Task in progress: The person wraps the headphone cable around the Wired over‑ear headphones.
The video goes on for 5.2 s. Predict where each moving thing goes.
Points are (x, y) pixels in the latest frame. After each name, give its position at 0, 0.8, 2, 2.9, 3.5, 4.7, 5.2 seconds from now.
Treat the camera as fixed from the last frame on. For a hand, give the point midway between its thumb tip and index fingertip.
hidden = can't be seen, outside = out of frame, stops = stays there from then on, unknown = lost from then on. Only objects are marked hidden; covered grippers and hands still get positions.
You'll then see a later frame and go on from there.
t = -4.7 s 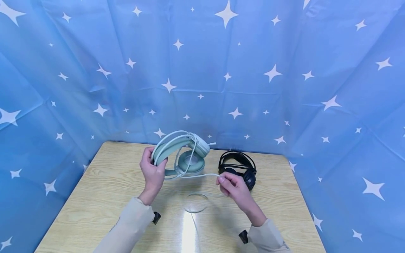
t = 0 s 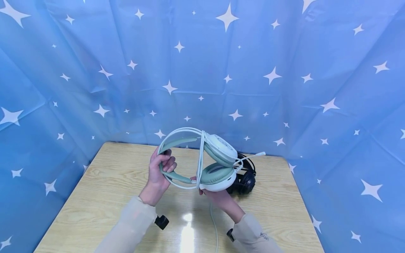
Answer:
mint green wired over-ear headphones: (199, 160) (198, 156) (193, 162) (189, 170) (189, 178) (190, 191) (189, 192)
left hand: (171, 156) (173, 155) (183, 159) (182, 163) (179, 166) (172, 169) (172, 170)
right hand: (201, 184) (199, 189) (216, 179) (220, 184) (223, 173) (217, 168) (218, 176)

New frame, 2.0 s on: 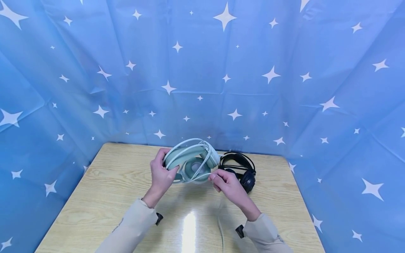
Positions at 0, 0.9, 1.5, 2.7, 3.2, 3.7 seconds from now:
mint green wired over-ear headphones: (192, 162) (188, 170) (188, 178) (189, 191) (189, 192) (190, 194)
left hand: (182, 159) (181, 163) (178, 166) (171, 169) (170, 170) (172, 172)
right hand: (215, 179) (219, 184) (222, 173) (216, 168) (217, 175) (221, 177)

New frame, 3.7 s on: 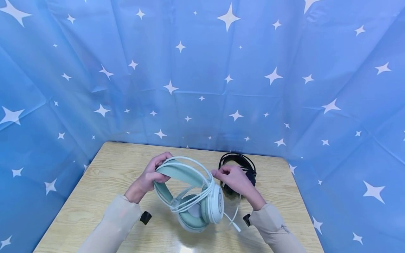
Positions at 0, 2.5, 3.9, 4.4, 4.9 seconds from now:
mint green wired over-ear headphones: (191, 195) (196, 159) (187, 159) (190, 162) (188, 174)
left hand: (173, 172) (167, 156) (170, 157) (177, 160) (180, 166)

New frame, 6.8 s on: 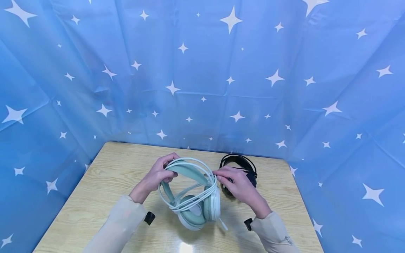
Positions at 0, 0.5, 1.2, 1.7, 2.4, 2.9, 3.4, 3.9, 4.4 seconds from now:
mint green wired over-ear headphones: (191, 194) (192, 193) (194, 192) (191, 193) (184, 200) (185, 196) (189, 185) (190, 179) (191, 177)
left hand: (183, 171) (186, 171) (187, 168) (188, 168) (189, 171) (177, 161) (160, 170) (153, 184) (157, 192)
right hand: (219, 176) (218, 177) (216, 175) (212, 177) (206, 183) (209, 182) (212, 178) (210, 175) (211, 172)

